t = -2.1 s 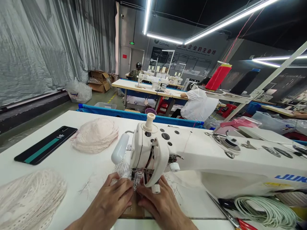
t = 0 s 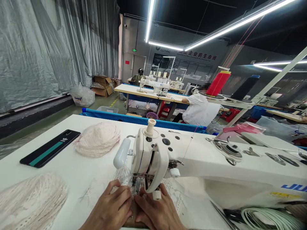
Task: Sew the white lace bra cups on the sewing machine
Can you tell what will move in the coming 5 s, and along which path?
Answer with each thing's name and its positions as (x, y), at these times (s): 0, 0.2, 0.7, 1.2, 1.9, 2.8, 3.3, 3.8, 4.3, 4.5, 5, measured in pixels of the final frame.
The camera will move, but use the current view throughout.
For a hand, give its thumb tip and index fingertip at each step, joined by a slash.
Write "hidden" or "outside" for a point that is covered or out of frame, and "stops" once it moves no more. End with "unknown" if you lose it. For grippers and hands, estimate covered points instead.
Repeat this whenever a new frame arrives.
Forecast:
white lace bra cup with sheer mesh lining: (140, 185) (141, 184) (188, 198) (159, 214) (160, 201) (159, 198) (160, 198) (161, 198) (162, 198) stops
left hand: (134, 202)/(136, 204) (132, 195)/(136, 197) (121, 184)/(131, 180) (114, 214)/(125, 191) (129, 200)/(134, 199) (131, 203)/(135, 204) (132, 202)/(137, 204) (131, 205)/(138, 205) (133, 208)/(139, 204) (134, 208)/(140, 205) (128, 192)/(140, 192)
right hand: (136, 217)/(136, 196) (135, 216)/(135, 194) (158, 196)/(167, 204) (154, 199)/(151, 193) (143, 200)/(136, 192) (138, 216)/(139, 221) (137, 221)/(139, 222) (138, 219)/(141, 223) (134, 225)/(140, 226) outside/(138, 218) outside/(136, 188)

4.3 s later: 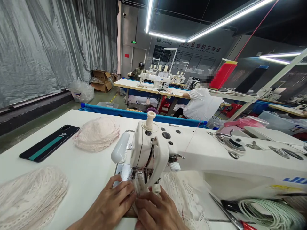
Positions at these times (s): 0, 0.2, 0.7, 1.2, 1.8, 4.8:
white lace bra cup with sheer mesh lining: (162, 191) (162, 191) (163, 191) (164, 187) (168, 188) hidden
left hand: (132, 200)/(139, 197) (133, 200)/(140, 197) (127, 186)/(139, 185) (128, 186)/(137, 186) (128, 189)/(133, 185) unknown
right hand: (133, 216)/(140, 216) outside/(138, 209) (129, 225)/(136, 181) (140, 203)/(137, 204) (132, 218)/(137, 185) unknown

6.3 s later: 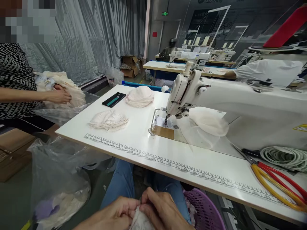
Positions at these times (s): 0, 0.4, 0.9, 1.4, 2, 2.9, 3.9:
white lace bra cup with sheer mesh lining: (141, 220) (146, 215) (143, 222) (139, 224) (139, 222) (135, 221) (137, 215)
left hand: (138, 226)/(138, 227) (143, 220)/(143, 228) (142, 227)/outside (135, 229)/outside (135, 218)/(128, 229) (129, 213)/(125, 223) (125, 201)/(124, 207)
right hand: (143, 207)/(142, 208) (151, 198)/(149, 204) (156, 224)/(147, 208) outside/(146, 227) outside/(149, 224) outside (157, 227)/(146, 221)

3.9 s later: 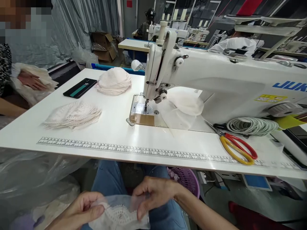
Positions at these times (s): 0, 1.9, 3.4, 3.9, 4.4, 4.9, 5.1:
white lace bra cup with sheer mesh lining: (120, 213) (124, 213) (132, 211) (130, 210) (130, 210) (132, 214) (133, 214)
left hand: (105, 204)/(107, 208) (113, 223)/(114, 225) (125, 217)/(124, 204) (124, 204)/(123, 209) (129, 217)/(126, 210) (127, 211)/(127, 217) (129, 212)/(128, 213)
right hand: (138, 225)/(130, 214) (135, 209)/(132, 209) outside/(142, 218) (133, 223)/(138, 214) (133, 229)/(139, 215) (136, 224)/(144, 213) (136, 225)/(143, 214)

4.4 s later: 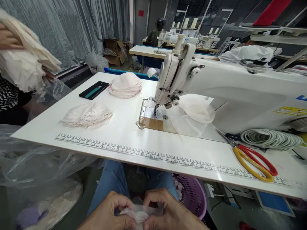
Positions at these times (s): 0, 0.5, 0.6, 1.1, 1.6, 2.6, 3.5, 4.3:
white lace bra cup with sheer mesh lining: (137, 215) (139, 219) (141, 219) (141, 218) (138, 214) (131, 209) (134, 214) (133, 222)
left hand: (134, 223)/(131, 215) (135, 215)/(133, 222) (137, 216)/(134, 218) (132, 213)/(135, 223) (132, 215)/(129, 217) unknown
right hand: outside/(146, 222) outside/(151, 220) outside/(150, 221) (147, 224)/(152, 218) (142, 219)/(147, 214) (135, 202)/(133, 203) (146, 201)/(147, 206) (141, 218)/(143, 214)

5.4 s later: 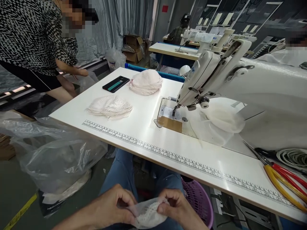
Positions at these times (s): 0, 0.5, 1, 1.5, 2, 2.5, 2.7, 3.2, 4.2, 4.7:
left hand: (139, 224)/(140, 221) (135, 228)/(138, 221) (142, 224)/(140, 220) (146, 226)/(140, 219) (145, 219)/(135, 218) (147, 218)/(141, 217) (147, 218)/(141, 217) (145, 214)/(138, 215) (143, 219)/(143, 219) (145, 225)/(145, 217)
right hand: (156, 212)/(157, 210) (154, 212)/(155, 211) (152, 219)/(151, 213) (147, 221)/(148, 218) (149, 222)/(151, 215) outside/(149, 207) (149, 226)/(149, 209) (149, 217)/(150, 211) (149, 216)/(152, 217) (146, 217)/(152, 217)

